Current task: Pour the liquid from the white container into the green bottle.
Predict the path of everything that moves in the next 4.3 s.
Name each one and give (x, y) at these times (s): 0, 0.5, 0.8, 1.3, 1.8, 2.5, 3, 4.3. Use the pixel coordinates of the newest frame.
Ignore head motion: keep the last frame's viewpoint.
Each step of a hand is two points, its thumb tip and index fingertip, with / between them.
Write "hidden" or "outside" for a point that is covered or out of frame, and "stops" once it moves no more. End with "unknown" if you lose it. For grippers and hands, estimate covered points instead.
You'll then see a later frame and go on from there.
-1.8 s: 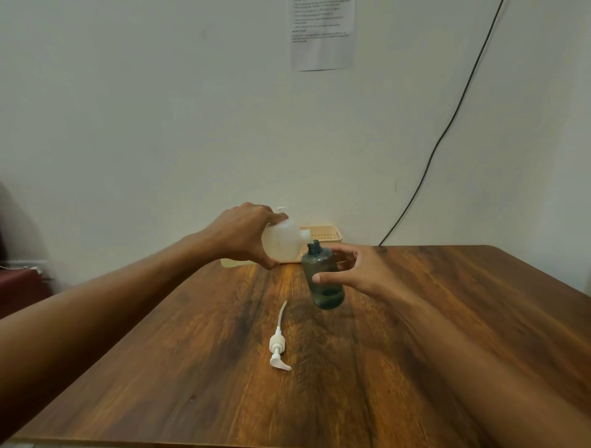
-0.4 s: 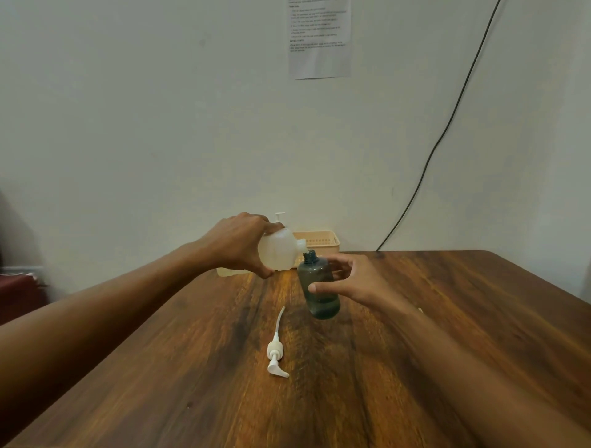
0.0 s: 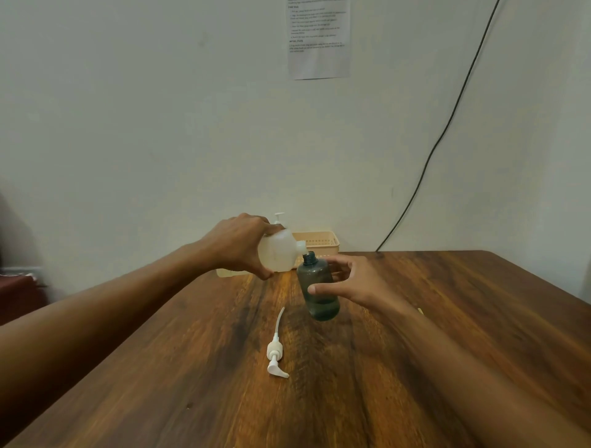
white translucent container: (262, 255) (261, 256) (260, 257) (260, 257) (260, 257) (258, 265) (231, 300) (222, 316)
green bottle: (318, 287) (318, 288) (317, 289) (317, 289) (317, 289) (318, 290) (319, 290) (320, 271)
left hand: (276, 272)/(285, 225) (276, 273)/(284, 225) (274, 275)/(283, 227) (274, 275)/(283, 228) (274, 274)/(284, 227) (279, 275)/(277, 233) (250, 294)/(229, 266) (315, 290)/(294, 238)
right hand: (310, 286)/(318, 257) (310, 286)/(317, 257) (310, 287)/(317, 258) (311, 287)/(318, 258) (309, 287)/(317, 258) (309, 287)/(319, 261) (313, 287)/(320, 264) (316, 271)/(322, 246)

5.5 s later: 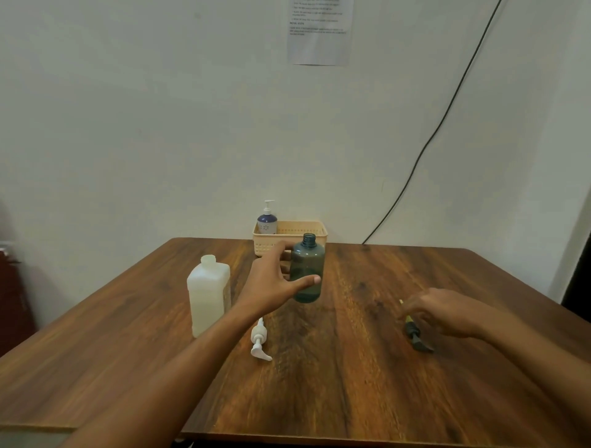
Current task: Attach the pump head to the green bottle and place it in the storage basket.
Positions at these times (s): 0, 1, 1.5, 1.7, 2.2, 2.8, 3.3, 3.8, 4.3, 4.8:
green bottle: (307, 270) (308, 272) (314, 273) (318, 274) (318, 274) (316, 277) (316, 280) (315, 275) stops
green pump head: (413, 331) (380, 173) (344, 204) (331, 220) (325, 230) (323, 233) (323, 233) (321, 229) (324, 228) (327, 228)
left hand: (318, 275)/(297, 243) (319, 277)/(299, 244) (324, 279)/(305, 244) (328, 279)/(309, 244) (329, 278)/(309, 243) (326, 282)/(307, 245) (328, 283)/(308, 247) (326, 278)/(306, 242) (329, 277)/(309, 240) (331, 277)/(312, 239)
right hand: (415, 316)/(394, 314) (382, 184)/(375, 164) (344, 213)/(337, 197) (328, 229)/(322, 215) (324, 238)/(316, 228) (315, 247)/(322, 239) (316, 243)/(311, 238) (317, 239)/(309, 233) stops

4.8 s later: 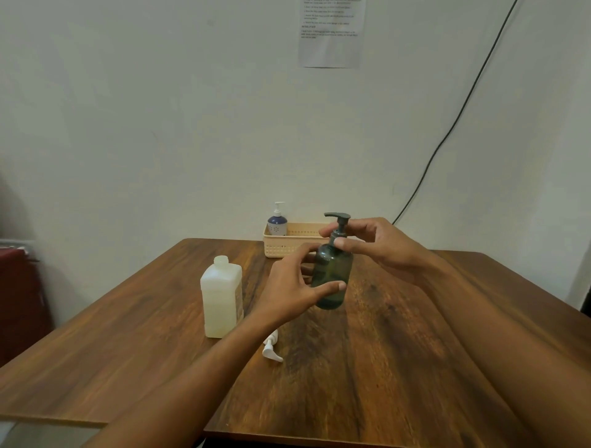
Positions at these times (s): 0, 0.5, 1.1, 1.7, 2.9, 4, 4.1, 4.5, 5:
green bottle: (331, 276) (333, 278) (335, 276) (329, 271) (334, 239) (327, 216) (325, 220) (325, 230) (324, 231)
green pump head: (339, 231) (341, 232) (343, 231) (337, 223) (338, 202) (328, 196) (325, 201) (325, 210) (323, 212)
left hand: (343, 280)/(323, 241) (346, 282)/(327, 244) (346, 281)/(326, 242) (340, 274)/(319, 236) (344, 242)/(323, 218) (329, 217)/(320, 209) (326, 221)/(318, 212) (326, 230)/(319, 221) (325, 233)/(317, 223)
right hand: (333, 239)/(324, 234) (335, 244)/(328, 239) (331, 242)/(334, 238) (327, 235)/(326, 228) (334, 226)/(339, 209) (324, 211)/(329, 201) (322, 215)/(327, 206) (323, 223)/(327, 215) (321, 223)/(327, 218)

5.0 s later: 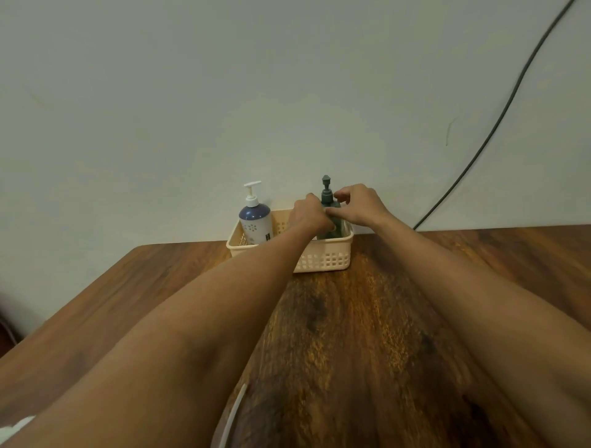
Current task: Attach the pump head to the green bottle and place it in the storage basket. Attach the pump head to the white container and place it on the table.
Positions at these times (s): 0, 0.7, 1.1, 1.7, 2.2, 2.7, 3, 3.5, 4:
white translucent container: (13, 430) (13, 430) (13, 430) (13, 430) (124, 426) (133, 424) (162, 415) (228, 404) (241, 400)
green bottle: (331, 222) (315, 245) stops
white pump head: (233, 416) (233, 416) (233, 416) (233, 416) (257, 430) (257, 363) (292, 210) (312, 7) (276, 163)
green pump head: (327, 190) (314, 212) stops
left hand: (333, 224)/(319, 209) (331, 192)/(301, 150) (210, 300)/(193, 195) outside/(65, 326) outside/(36, 421) outside/(49, 416) outside/(62, 423) outside/(158, 389) outside/(164, 381)
right hand: (324, 210)/(335, 198) (335, 179)/(350, 147) (301, 270)/(311, 181) outside outside outside outside/(108, 289) unknown

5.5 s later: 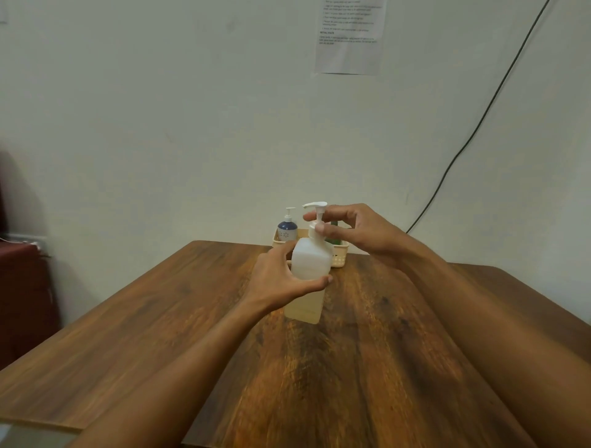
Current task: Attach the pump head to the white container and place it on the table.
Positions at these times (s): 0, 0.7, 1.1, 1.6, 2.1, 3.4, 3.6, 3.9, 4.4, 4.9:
white pump head: (317, 221) (319, 224) (325, 220) (324, 221) stops
left hand: (330, 271)/(306, 240) (332, 275)/(308, 242) (338, 274)/(312, 241) stops
right hand: (315, 220)/(306, 218) (318, 228)/(310, 225) (314, 229)/(313, 216) (311, 232)/(312, 222) (312, 240)/(324, 234) (310, 246)/(322, 236) (307, 244)/(317, 231) (322, 235)/(317, 229) (318, 235)/(312, 220) (314, 244)/(326, 235)

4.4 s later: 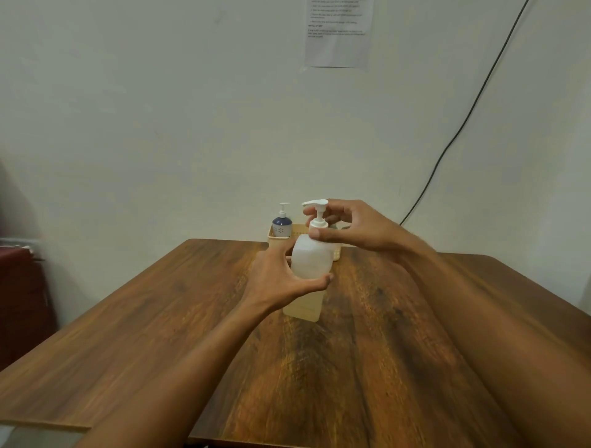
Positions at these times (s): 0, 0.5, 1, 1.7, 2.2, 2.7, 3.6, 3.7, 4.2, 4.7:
white translucent container: (308, 275) (309, 277) (309, 276) (310, 272) (312, 268) (327, 258) (385, 239) (388, 238) stops
white pump head: (319, 217) (317, 218) (318, 220) (317, 214) (317, 213) (329, 206) (385, 207) (388, 207) (394, 209) (393, 209)
left hand: (333, 271)/(309, 236) (332, 270)/(308, 237) (332, 272)/(309, 235) (333, 265)/(311, 234) (331, 259)/(313, 238) (346, 250)/(329, 229) (396, 233)/(378, 225) (398, 233)/(381, 225) (394, 234)/(384, 225) (391, 233)/(384, 227)
right hand: (310, 228)/(304, 214) (307, 237)/(318, 228) (316, 225)/(310, 215) (314, 233)/(318, 220) (323, 253)/(324, 229) (335, 245)/(337, 222) (385, 230)/(396, 217) (387, 231)/(399, 218) (386, 226)/(400, 224) (385, 225)/(399, 224)

